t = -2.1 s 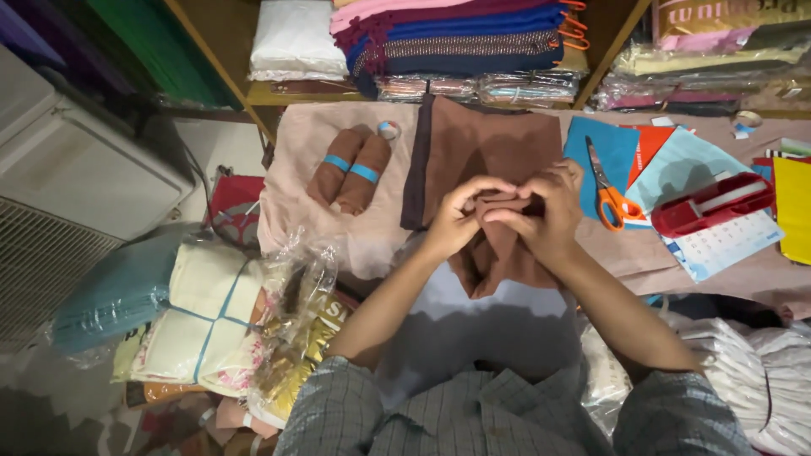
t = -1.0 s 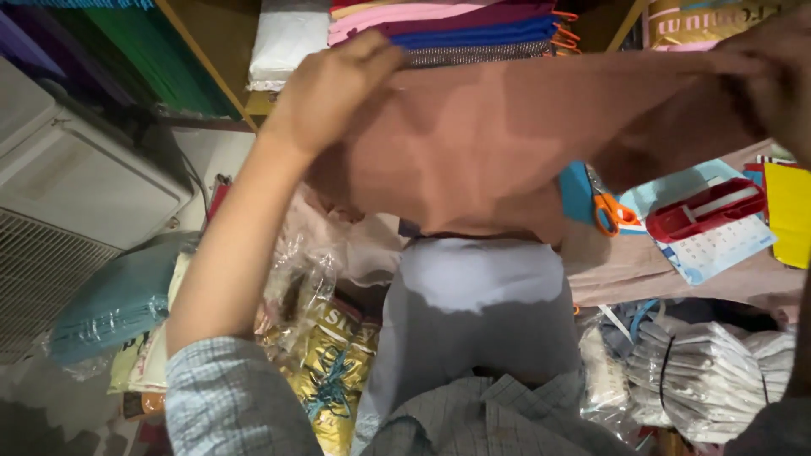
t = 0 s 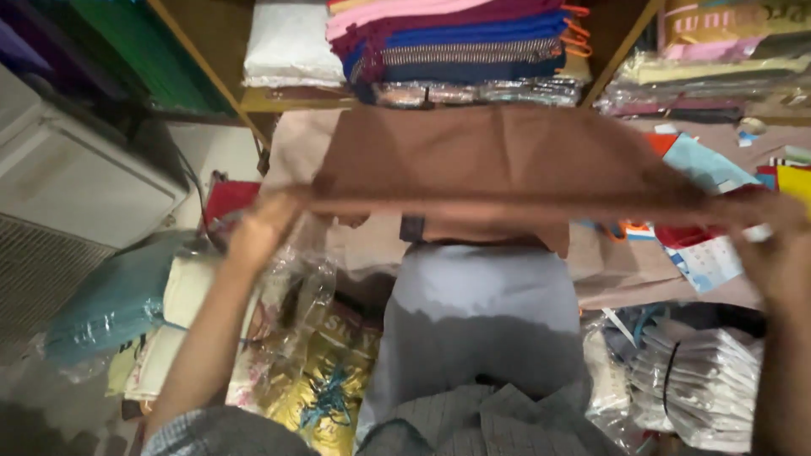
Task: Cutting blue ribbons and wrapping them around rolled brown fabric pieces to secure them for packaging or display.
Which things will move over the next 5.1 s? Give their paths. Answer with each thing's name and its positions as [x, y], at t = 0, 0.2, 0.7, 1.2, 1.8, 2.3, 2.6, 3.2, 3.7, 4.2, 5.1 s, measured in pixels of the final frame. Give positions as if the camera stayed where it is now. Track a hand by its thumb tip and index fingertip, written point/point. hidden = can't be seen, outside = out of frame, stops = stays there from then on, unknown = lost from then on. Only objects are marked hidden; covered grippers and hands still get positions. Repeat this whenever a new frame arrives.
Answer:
brown fabric piece: [501, 165] [487, 206] [497, 194] [491, 176] [490, 177] [528, 171] [503, 188] [497, 192] [465, 192] [467, 194] [497, 190]
left hand: [281, 203]/[304, 196] [327, 261]/[340, 248] [341, 171]/[345, 177] [364, 129]/[354, 131] [381, 188]/[393, 169] [359, 138]/[362, 134] [363, 152]/[361, 161] [377, 188]/[350, 167] [379, 191]/[364, 176] [378, 190]/[362, 179] [486, 64]/[467, 43]
right hand: [725, 218]/[718, 205] [663, 269]/[660, 262] [669, 204]/[663, 207] [618, 169]/[627, 172] [586, 235]/[598, 194] [720, 152]/[708, 161] [645, 155]/[646, 163] [616, 187]/[636, 179] [541, 194]/[556, 185] [559, 179]/[556, 148] [547, 267]/[537, 254]

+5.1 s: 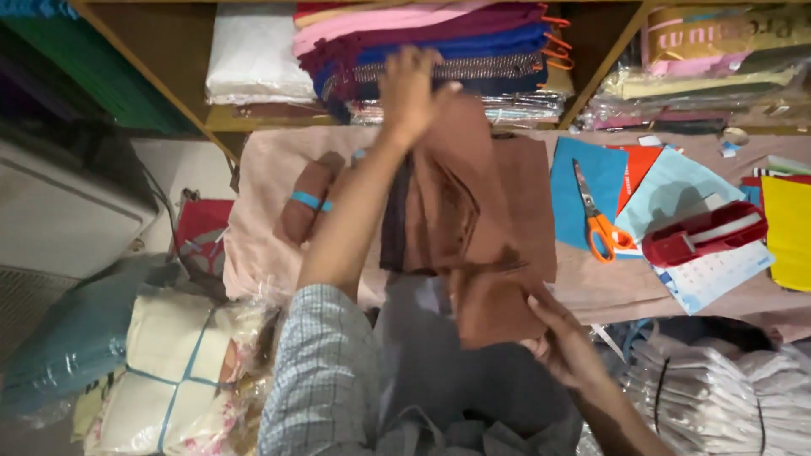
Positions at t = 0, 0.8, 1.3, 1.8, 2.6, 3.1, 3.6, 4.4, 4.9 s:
brown fabric piece: [475, 218] [473, 239] [462, 262] [468, 257] [466, 248] [471, 255] [470, 247] [471, 252] [470, 261]
left hand: [460, 84]/[440, 61] [435, 330]/[450, 324] [419, 375]/[420, 332] [441, 330]/[433, 316] [449, 346]/[458, 333] [442, 368]/[458, 341] [448, 162]/[429, 166] [443, 160]/[428, 139] [435, 169]/[439, 168]
right hand: [530, 301]/[519, 285] [523, 322]/[522, 310] [536, 351]/[552, 328] [517, 318]/[527, 314] [508, 340]/[492, 324] [518, 333]/[506, 309] [486, 172]/[491, 167] [477, 163]/[481, 146] [487, 165]/[482, 157]

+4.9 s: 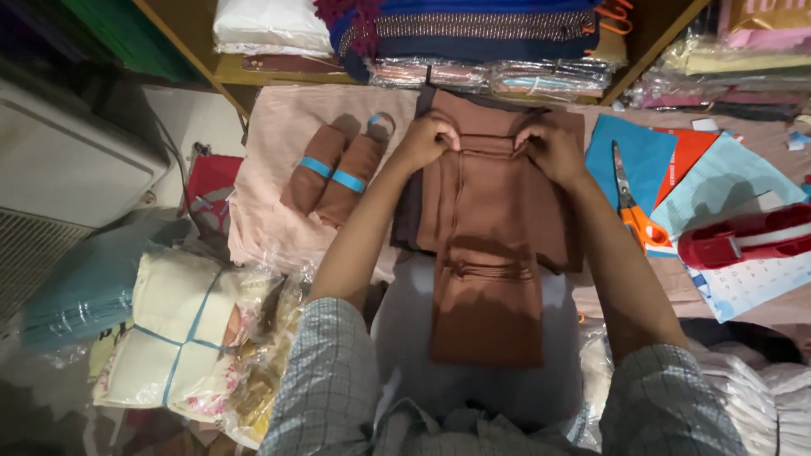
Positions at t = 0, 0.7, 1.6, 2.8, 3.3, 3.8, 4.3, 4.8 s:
brown fabric piece: [488, 247] [485, 249] [483, 260] [484, 270] [485, 269] [485, 277] [484, 276] [483, 255]
left hand: [458, 143]/[462, 142] [455, 158]/[441, 136] [446, 180]/[439, 175] [449, 198]/[440, 197] [450, 200]/[449, 181] [443, 213]/[443, 211] [452, 218]/[448, 199] [452, 198]/[451, 180]
right hand: [518, 143]/[512, 133] [501, 157]/[507, 135] [512, 168]/[523, 175] [521, 199]/[520, 197] [510, 194]/[512, 179] [522, 230]/[522, 226] [509, 225]/[512, 203] [514, 210]/[516, 186]

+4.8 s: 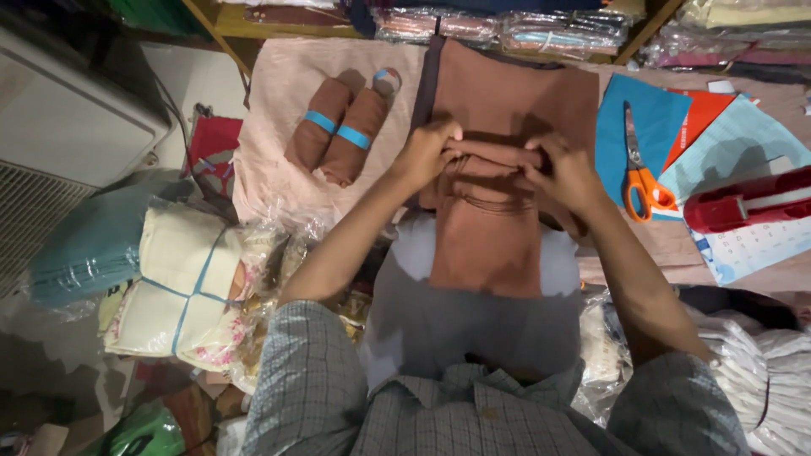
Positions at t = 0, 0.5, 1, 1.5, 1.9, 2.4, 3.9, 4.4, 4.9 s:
brown fabric piece: [489, 213] [495, 151] [492, 157] [490, 161] [489, 168] [491, 168] [489, 168] [489, 183] [493, 187]
left hand: [461, 154]/[460, 135] [474, 96]/[471, 80] [451, 118]/[457, 117] [474, 116]/[470, 99] [470, 131]/[465, 126] [472, 136]/[454, 138] [462, 154]/[464, 131] [458, 162]/[468, 150] [471, 174]/[472, 153]
right hand: [523, 166]/[526, 142] [536, 106]/[538, 84] [533, 126]/[537, 126] [522, 120]/[533, 102] [525, 142]/[528, 127] [523, 144]/[532, 151] [513, 158]/[519, 133] [516, 182]/[516, 168] [521, 185]/[522, 156]

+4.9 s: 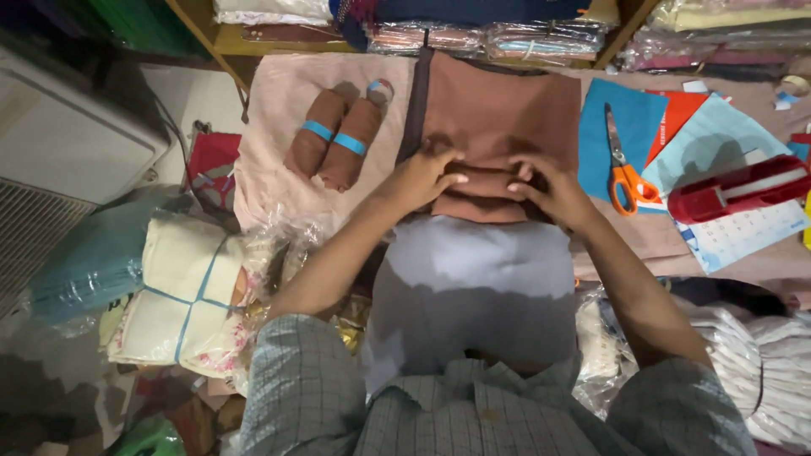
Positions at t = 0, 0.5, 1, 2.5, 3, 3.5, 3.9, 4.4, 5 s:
brown fabric piece: [484, 190] [487, 171] [479, 158] [488, 208] [492, 212] [510, 162] [432, 176] [448, 206] [447, 209]
left hand: [462, 179]/[463, 159] [468, 169]/[466, 146] [457, 154]/[454, 130] [504, 242]/[490, 173] [498, 240]/[490, 174] [475, 228]/[438, 156] [419, 180]/[431, 150] [455, 227]/[435, 188] [457, 233]/[437, 194]
right hand: [510, 187]/[509, 160] [513, 176]/[516, 150] [501, 161]/[513, 137] [485, 220]/[511, 175] [478, 210]/[501, 168] [594, 147]/[559, 129] [493, 209]/[503, 192] [445, 226]/[471, 188] [443, 230]/[460, 204]

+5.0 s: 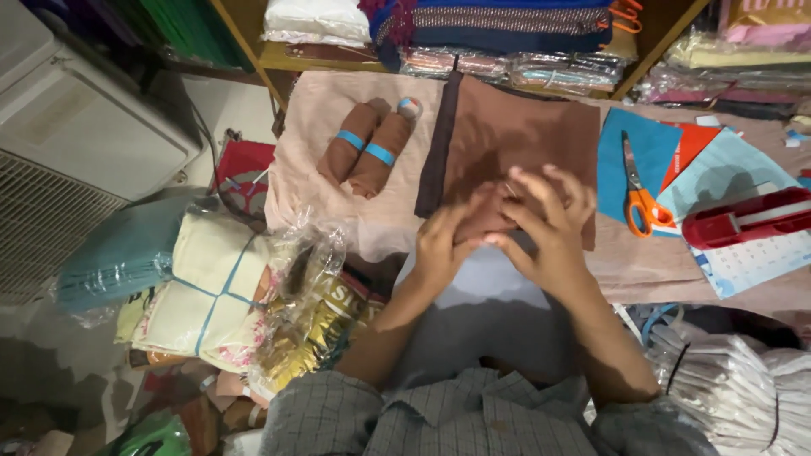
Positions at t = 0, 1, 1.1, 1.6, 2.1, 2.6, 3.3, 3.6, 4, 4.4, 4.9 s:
brown fabric piece: [488, 213] [453, 184] [431, 173] [414, 162] [419, 144] [419, 145] [410, 164] stops
orange-handled scissors: [636, 191] [636, 191] [636, 191] [636, 191] [636, 191] [636, 191] [636, 191] [636, 191] [636, 178] [634, 178] [687, 144]
blue paper sheet: [635, 163] [635, 163] [635, 163] [635, 163] [635, 163] [635, 163] [635, 163] [635, 163] [635, 163] [628, 157] [693, 88]
left hand: [489, 241]/[472, 203] [453, 197]/[432, 190] [429, 171]/[414, 175] [405, 178]/[410, 161] [416, 176]/[411, 148] [423, 191]/[421, 145] [457, 183]/[461, 156] [528, 200]/[543, 185] [587, 213]/[598, 198] [565, 201]/[574, 190] [613, 172]/[586, 134]
right hand: [482, 233]/[499, 210] [449, 133]/[453, 131] [422, 121]/[426, 119] [409, 113]/[416, 118] [457, 145]/[453, 116] [565, 208]/[563, 188] [725, 241]/[769, 241] [700, 237]/[710, 224] [637, 181]/[675, 172] [630, 171]/[656, 167] [712, 111]/[707, 113]

